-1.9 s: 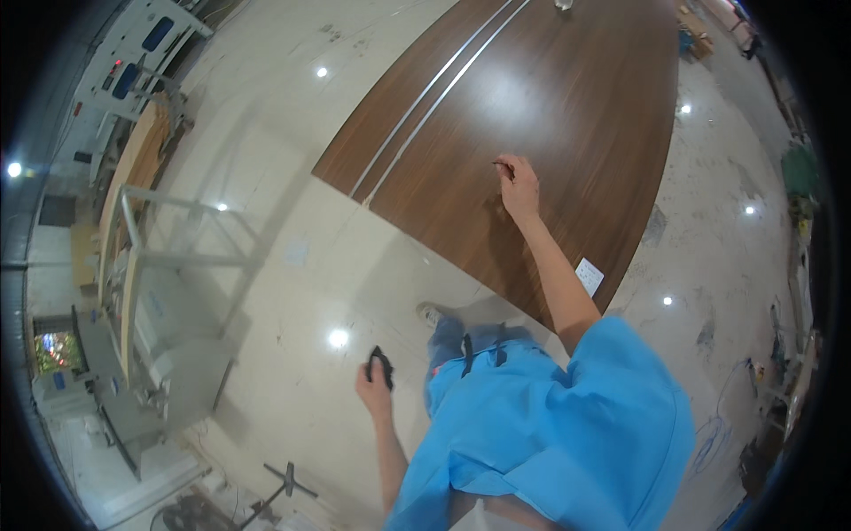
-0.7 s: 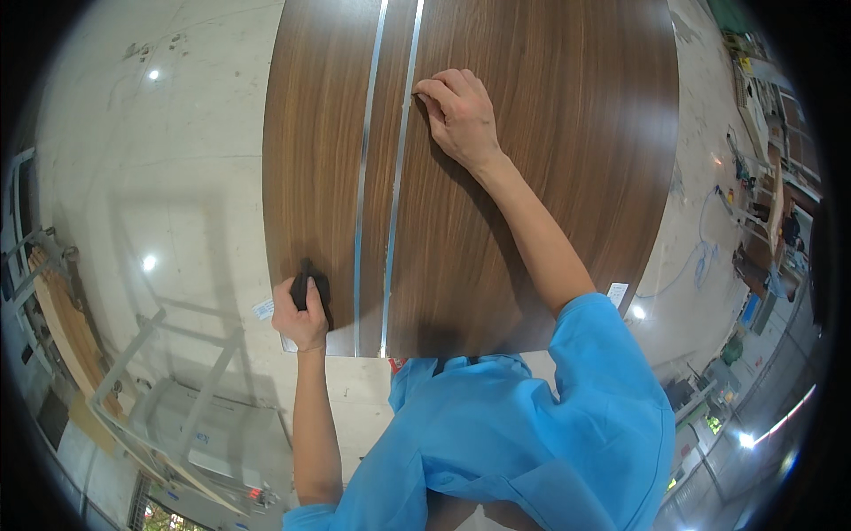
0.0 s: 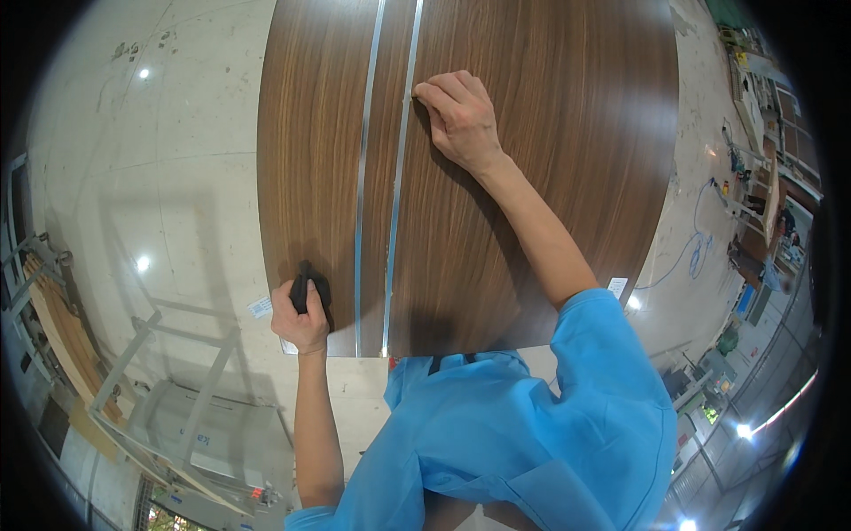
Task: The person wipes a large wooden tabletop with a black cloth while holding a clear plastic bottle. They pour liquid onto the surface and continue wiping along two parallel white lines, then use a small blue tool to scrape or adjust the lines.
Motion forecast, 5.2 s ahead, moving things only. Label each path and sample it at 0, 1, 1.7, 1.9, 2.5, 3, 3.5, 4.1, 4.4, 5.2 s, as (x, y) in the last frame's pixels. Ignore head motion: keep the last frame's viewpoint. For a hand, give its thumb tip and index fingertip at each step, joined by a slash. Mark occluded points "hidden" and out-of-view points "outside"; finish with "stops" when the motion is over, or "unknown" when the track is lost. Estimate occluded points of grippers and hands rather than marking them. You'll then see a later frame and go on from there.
black cloth: (310, 291) (370, 267) (335, 249) (330, 256) stops
small blue scraper blade: (418, 96) hidden (393, 167) (381, 177) (385, 94) (387, 97) stops
left hand: (309, 281)/(297, 280) (358, 270)/(356, 253) (358, 251)/(329, 212) (384, 211)/(372, 173) (372, 92)/(376, 87) (372, 95)/(379, 93) (369, 96)/(378, 93) (369, 97)/(378, 94) (356, 104)/(378, 98) (359, 102)/(378, 97)
right hand: (436, 105)/(419, 93) (392, 271)/(386, 261) (395, 173)/(399, 159) (382, 184)/(387, 163) (486, 154)/(493, 139) stops

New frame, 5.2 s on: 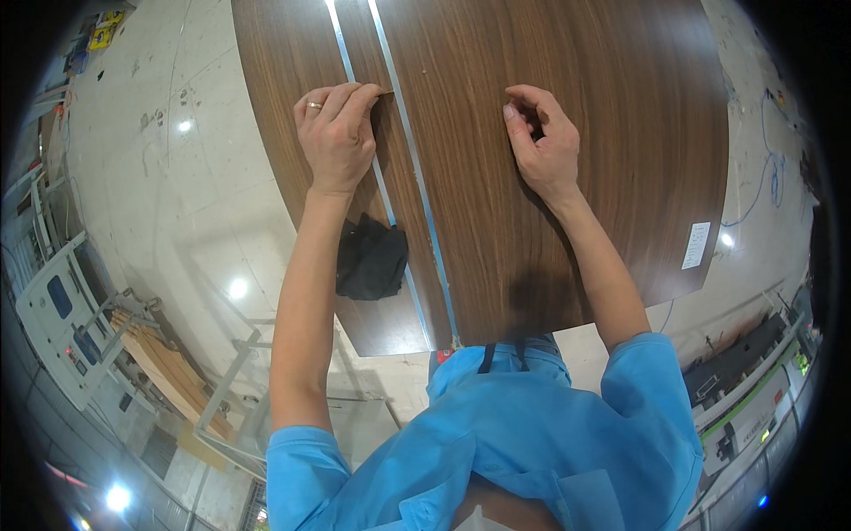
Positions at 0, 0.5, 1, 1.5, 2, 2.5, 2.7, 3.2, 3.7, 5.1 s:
small blue scraper blade: (387, 92) (387, 97) (412, 208) (403, 164) (406, 163) (408, 171) (411, 178) (421, 217) (428, 237) (419, 277)
left hand: (361, 102)/(376, 91) (359, 105)/(376, 96) (413, 217)/(409, 208) (385, 170)/(393, 163) (382, 173)/(397, 163) (381, 183)/(400, 170) (384, 192)/(402, 178) (395, 228)/(411, 218) (402, 248)/(419, 240) (414, 293)/(413, 283)
right hand: (510, 111)/(510, 94) (510, 111)/(510, 96) (422, 209)/(420, 198) (506, 167)/(508, 169) (503, 167)/(504, 170) (504, 166)/(504, 166) (504, 166)/(504, 166) (507, 163)/(506, 164) (509, 157)/(507, 157) (491, 204)/(482, 198)

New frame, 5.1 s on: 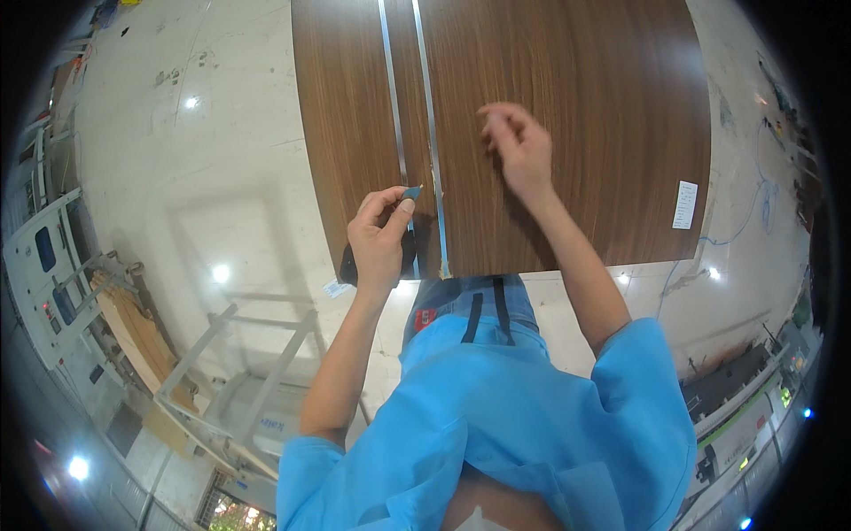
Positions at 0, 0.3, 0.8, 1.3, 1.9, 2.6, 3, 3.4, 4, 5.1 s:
black cloth: (351, 263) (385, 252) (351, 259) (587, 187) (592, 187) stops
small blue scraper blade: (411, 194) (367, 252) (343, 276) (391, 175) (420, 136) (424, 164) (426, 172) (429, 183) (426, 166) (428, 180)
left hand: (404, 208)/(404, 200) (365, 259)/(360, 251) (345, 274)/(346, 266) (383, 183)/(384, 175) (410, 139)/(414, 135) (405, 165)/(418, 162) (402, 176)/(421, 170) (406, 184)/(423, 182) (410, 168)/(419, 164) (403, 180)/(422, 177)
right hand: (486, 124)/(478, 121) (409, 257)/(407, 222) (349, 270)/(355, 256) (579, 186)/(595, 188) stops

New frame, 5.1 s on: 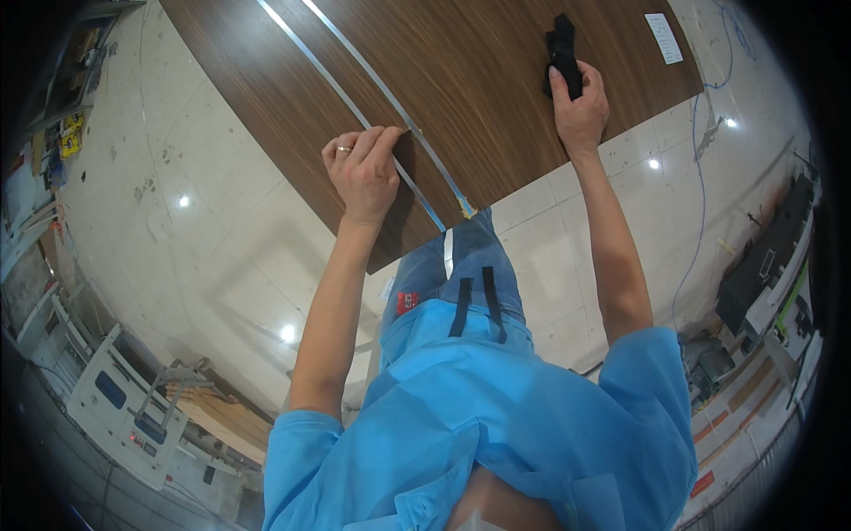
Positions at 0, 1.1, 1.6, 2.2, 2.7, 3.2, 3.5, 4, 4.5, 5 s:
black cloth: (562, 57) (583, 47) stops
small blue scraper blade: (404, 131) (423, 175) (444, 178) (417, 115) (414, 117) (416, 122) (418, 127) (423, 119) (579, 56) (575, 64)
left hand: (380, 145)/(396, 132) (418, 182)/(413, 167) (437, 186)/(421, 174) (329, 166)/(321, 165) (327, 164)/(318, 163) (327, 164)/(317, 161) (327, 163)/(317, 161) (324, 166)/(311, 163) (325, 163)/(309, 157) (562, 69)/(569, 47)
right hand: (551, 71)/(571, 64) (543, 96)/(554, 65) (457, 174)/(448, 175) (435, 113)/(422, 112) (433, 114)/(418, 114) (439, 116)/(422, 117) (442, 121)/(424, 123) (452, 113)/(438, 112) (582, 66)/(578, 56) (592, 85)/(581, 66)

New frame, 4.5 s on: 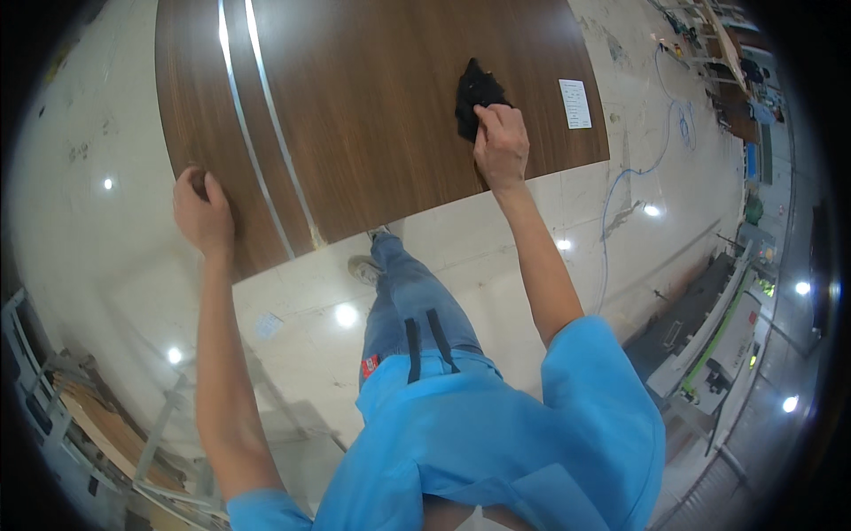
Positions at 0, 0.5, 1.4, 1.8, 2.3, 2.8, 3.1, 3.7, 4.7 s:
small blue scraper blade: (476, 110) (470, 118) (335, 195) (322, 206) (325, 216) (330, 229) (332, 232) (325, 215) (332, 232)
left hand: (212, 170)/(202, 161) (455, 121)/(468, 100) (208, 192)/(202, 190) stops
right hand: (477, 121)/(475, 110) (483, 141)/(475, 120) (357, 198)/(345, 191) (344, 206)/(328, 203) (347, 214)/(329, 213) (356, 227)/(335, 226) (360, 231)/(337, 231) (350, 216)/(334, 215) (355, 227)/(333, 229)

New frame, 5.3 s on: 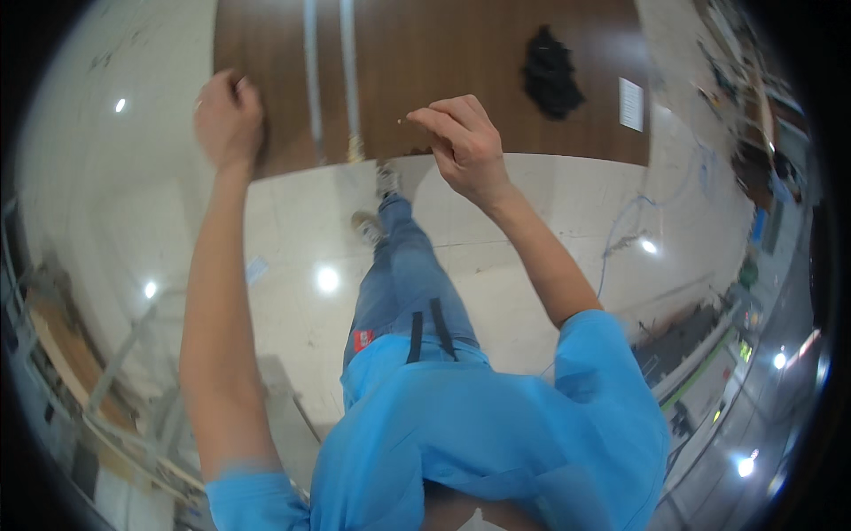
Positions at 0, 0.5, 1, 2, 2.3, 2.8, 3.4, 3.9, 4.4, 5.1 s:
small blue scraper blade: (404, 119) hidden hidden (336, 128) (344, 133) (344, 134) (345, 147) (347, 155) (349, 161) (385, 141)
left hand: (244, 82)/(233, 77) (491, 81)/(514, 54) (513, 77)/(523, 72) (328, 133)/(329, 126) (334, 133)/(336, 129) (330, 136)/(335, 131) (323, 151)/(339, 144) (324, 160)/(340, 151) (324, 169)/(341, 159) (376, 149)/(373, 142)
right hand: (439, 134)/(428, 118) (538, 98)/(538, 86) (548, 131)/(547, 122) (449, 92)/(446, 79) (444, 97)/(439, 84) (442, 99)/(438, 85) (440, 100)/(437, 86) (440, 99)/(436, 86) (440, 99)/(436, 86) (405, 144)/(400, 128)

